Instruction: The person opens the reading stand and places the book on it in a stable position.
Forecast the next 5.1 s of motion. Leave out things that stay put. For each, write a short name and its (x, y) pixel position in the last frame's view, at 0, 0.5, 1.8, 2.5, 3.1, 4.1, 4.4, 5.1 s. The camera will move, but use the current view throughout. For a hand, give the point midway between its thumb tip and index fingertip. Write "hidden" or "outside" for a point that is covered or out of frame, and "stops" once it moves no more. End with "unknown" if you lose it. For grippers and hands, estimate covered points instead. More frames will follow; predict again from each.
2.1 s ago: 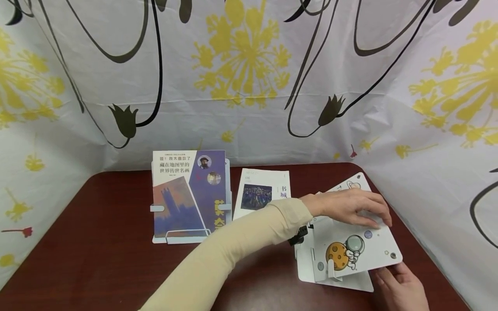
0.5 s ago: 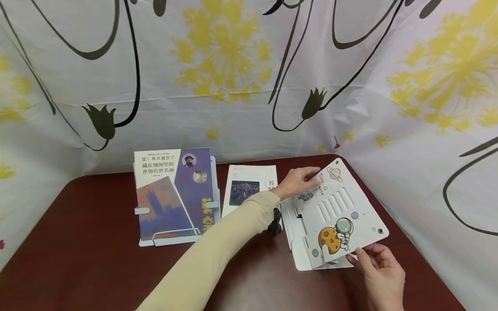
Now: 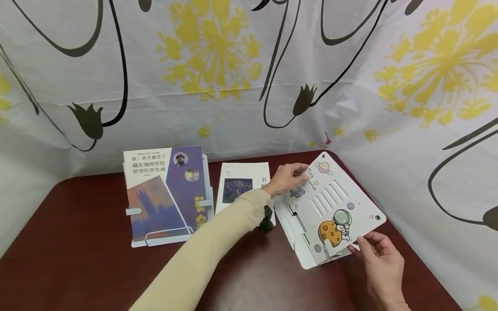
white astronaut-print reading stand: (330, 206) (331, 202) (327, 195) (324, 194) (323, 190) stops
left hand: (312, 171) (303, 171) (293, 178) (290, 180) (291, 182) (253, 171) (238, 172) (225, 178)
right hand: (364, 235) (376, 219) (376, 191) (371, 183) (366, 176) (349, 182) (292, 194) (274, 193)

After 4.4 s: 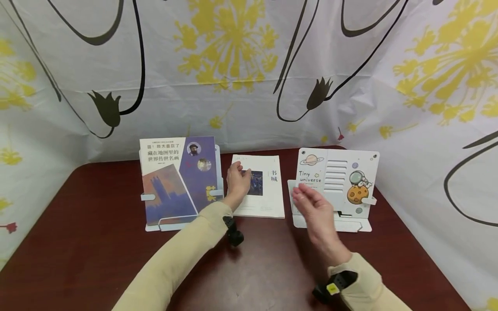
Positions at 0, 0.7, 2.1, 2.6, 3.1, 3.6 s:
white book with dark blue cover picture: (257, 184) (255, 184) (255, 180) (256, 166) (254, 128) (299, 95)
left hand: (249, 165) (236, 170) (235, 165) (232, 153) (228, 121) (259, 91)
right hand: (303, 189) (284, 187) (287, 177) (287, 161) (287, 129) (334, 97)

